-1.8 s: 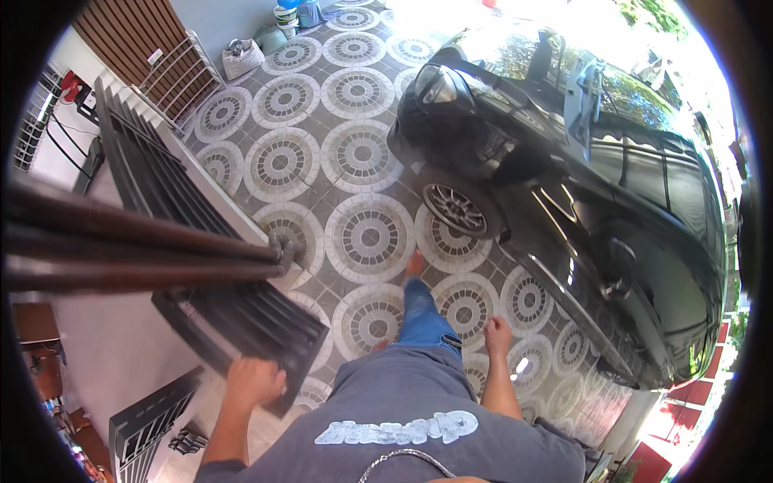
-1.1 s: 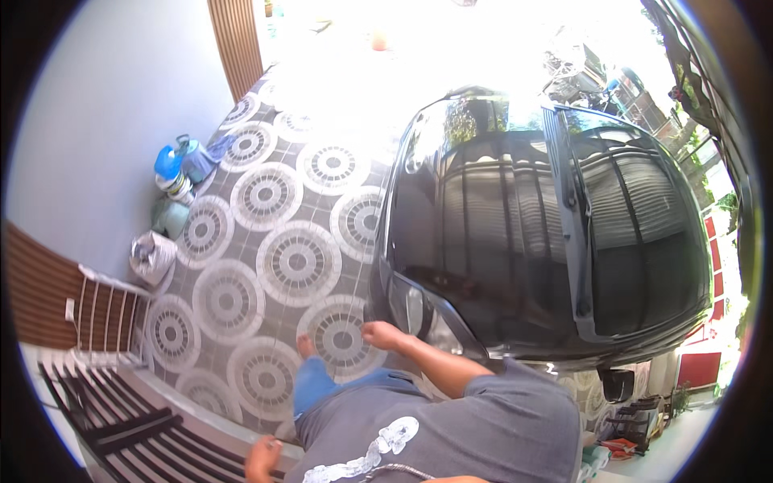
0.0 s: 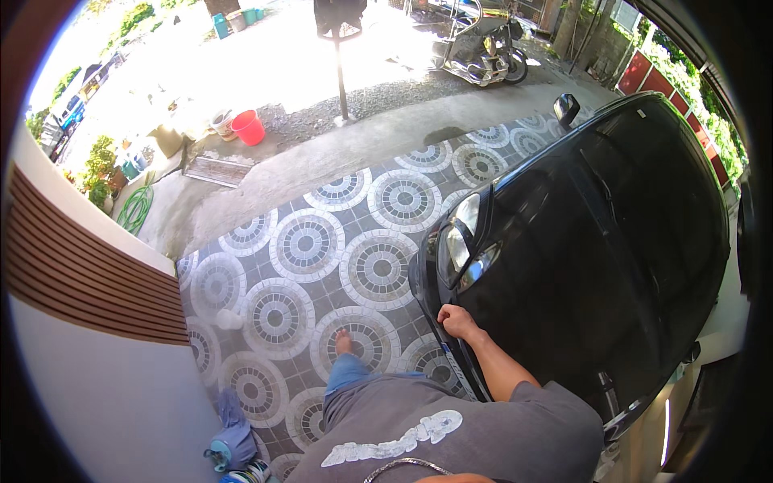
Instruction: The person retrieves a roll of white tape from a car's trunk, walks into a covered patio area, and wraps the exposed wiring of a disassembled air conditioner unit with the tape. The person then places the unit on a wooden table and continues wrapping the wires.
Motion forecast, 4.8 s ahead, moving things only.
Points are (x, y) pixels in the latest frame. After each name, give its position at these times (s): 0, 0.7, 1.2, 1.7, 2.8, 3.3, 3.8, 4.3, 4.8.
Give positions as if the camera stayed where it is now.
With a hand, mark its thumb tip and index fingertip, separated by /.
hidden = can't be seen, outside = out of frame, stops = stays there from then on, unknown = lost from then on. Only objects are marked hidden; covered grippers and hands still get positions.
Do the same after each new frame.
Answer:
left hand: (313, 429)/(316, 431) (365, 131)/(366, 131) (402, 66)/(402, 68) (400, 63)/(397, 66) unknown
right hand: (447, 321)/(440, 321) (441, 166)/(436, 165) (452, 138)/(451, 140) (465, 114)/(465, 115) (443, 21)/(441, 22) (428, 30)/(427, 31) (423, 14)/(423, 13) (434, 9)/(437, 10) (413, 23)/(411, 26)

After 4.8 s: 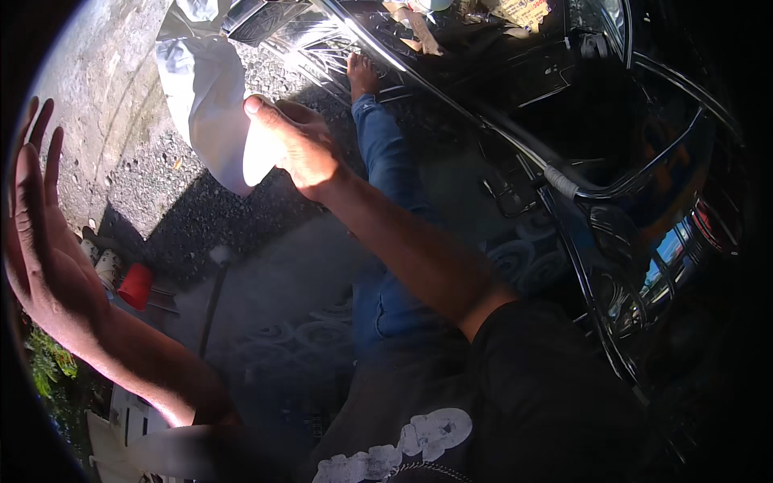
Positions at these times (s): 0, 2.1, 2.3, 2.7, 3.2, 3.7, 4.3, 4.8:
roll of white tape: (256, 147) (313, 440) (324, 437) (339, 444) (372, 440) (405, 439) (444, 429) (453, 426)
right hand: (260, 108)/(252, 125) (310, 445)/(313, 441) (322, 440)/(322, 435) (337, 446)/(338, 443) (371, 442)/(371, 439) (404, 442)/(402, 440) (445, 431)/(445, 429) (451, 429)/(452, 427)

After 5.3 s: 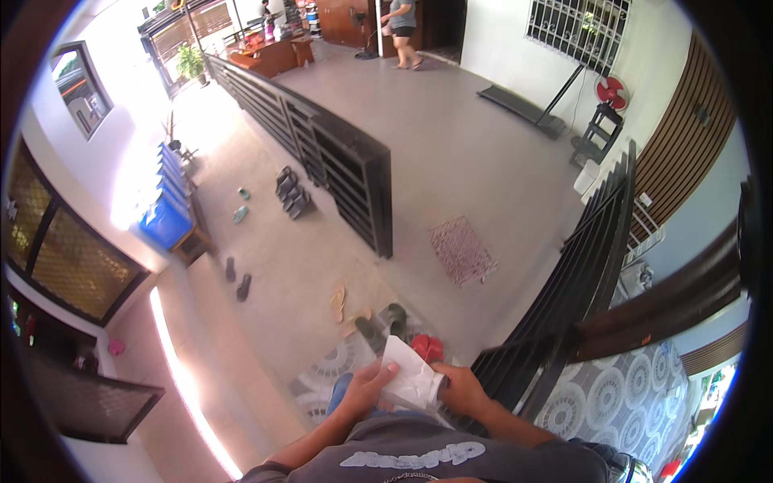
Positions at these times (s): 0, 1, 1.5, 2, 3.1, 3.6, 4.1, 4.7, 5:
roll of white tape: (414, 380) (468, 132) (421, 76) (390, 56) (339, 20) (323, 17) (323, 12) (310, 14) (305, 11)
left hand: (393, 368)/(401, 367) (472, 96)/(470, 107) (409, 46)/(413, 51) (376, 39)/(378, 43) (336, 19)/(336, 20) (322, 17)/(320, 20) (323, 10)/(322, 12) (309, 12)/(309, 15) (305, 9)/(305, 12)
right hand: (434, 388)/(425, 371) (462, 144)/(460, 144) (417, 95)/(411, 97) (389, 59)/(386, 63) (343, 18)/(341, 22) (325, 14)/(323, 18) (325, 11)/(324, 13) (312, 12)/(313, 13) (307, 11)/(308, 12)

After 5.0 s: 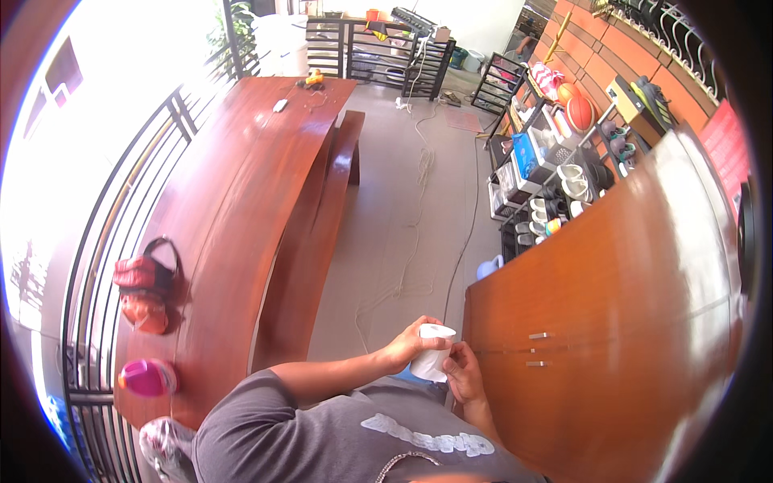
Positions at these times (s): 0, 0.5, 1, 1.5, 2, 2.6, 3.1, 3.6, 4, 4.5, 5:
roll of white tape: (434, 351) (355, 127) (306, 113) hidden hidden hidden hidden hidden (322, 103) (322, 103) hidden
white drain hose: hidden (525, 67) (525, 67) (525, 67) (525, 67) (527, 69) (515, 48) (526, 83) (519, 92) (426, 60) (411, 46)
left hand: (448, 340)/(443, 327) (351, 148)/(335, 141) (292, 136)/(274, 151) (352, 124)/(345, 132) (408, 79)/(408, 83) (429, 77)/(427, 78) (436, 75)/(434, 79) (438, 80)/(437, 84) (434, 79)/(432, 83) (441, 55)/(438, 51) (414, 44)/(413, 44)
right hand: (447, 358)/(450, 352) (439, 158)/(441, 163) (470, 176)/(476, 179) (477, 137)/(478, 140) (502, 66)/(503, 68) (528, 78)/(535, 81) (518, 55)/(518, 58) (525, 88)/(526, 91) (523, 97)/(523, 100) (439, 73)/(436, 76) (410, 51)/(411, 55)

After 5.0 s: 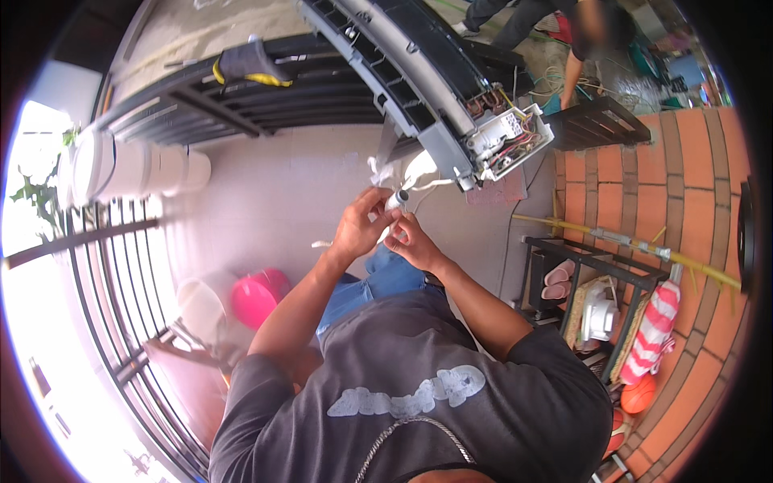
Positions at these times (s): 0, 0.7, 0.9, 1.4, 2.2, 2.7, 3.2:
white drain hose: (385, 229) (368, 217) (387, 200) (358, 182) (370, 167) (355, 168) (360, 178)
left hand: (397, 215)/(391, 197) (397, 158)/(412, 143) (408, 152)/(425, 135) (424, 137)/(430, 131) (426, 133)/(430, 125) (422, 145)/(426, 124) (417, 155)/(413, 133)
right hand: (385, 240)/(388, 225) (397, 198)/(406, 196) (405, 189)/(414, 184) (416, 171)/(426, 170) (428, 145)/(445, 148) (416, 181)/(431, 181) (429, 159)/(438, 155)

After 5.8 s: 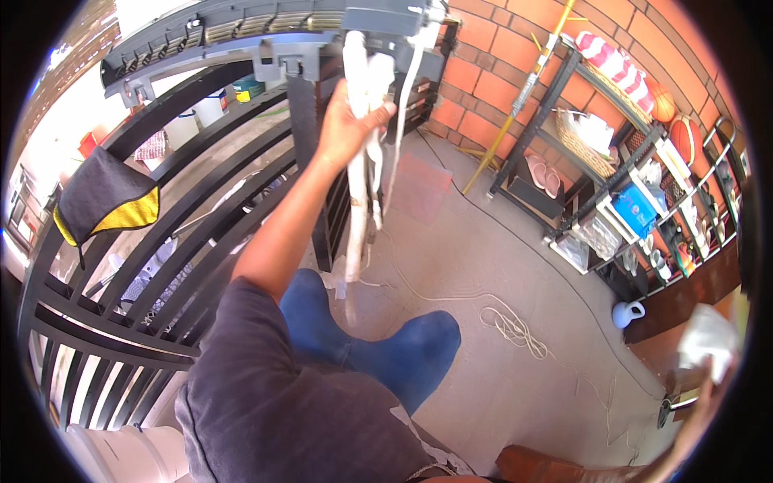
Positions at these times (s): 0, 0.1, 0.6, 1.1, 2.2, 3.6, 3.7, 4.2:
roll of white tape: hidden (634, 316) (345, 244) (397, 147) (412, 120) (345, 122) (343, 125) (360, 134)
white drain hose: (358, 187) (352, 176) (294, 152) (294, 152) (335, 146) (354, 158) (351, 161) (333, 178)
left hand: (393, 108)/(373, 91) (389, 111)/(365, 89) (353, 266)/(345, 218) (326, 153)/(321, 138) (368, 110)/(380, 103) (332, 140)/(339, 117) (335, 144)/(339, 115) (368, 174)/(333, 130)

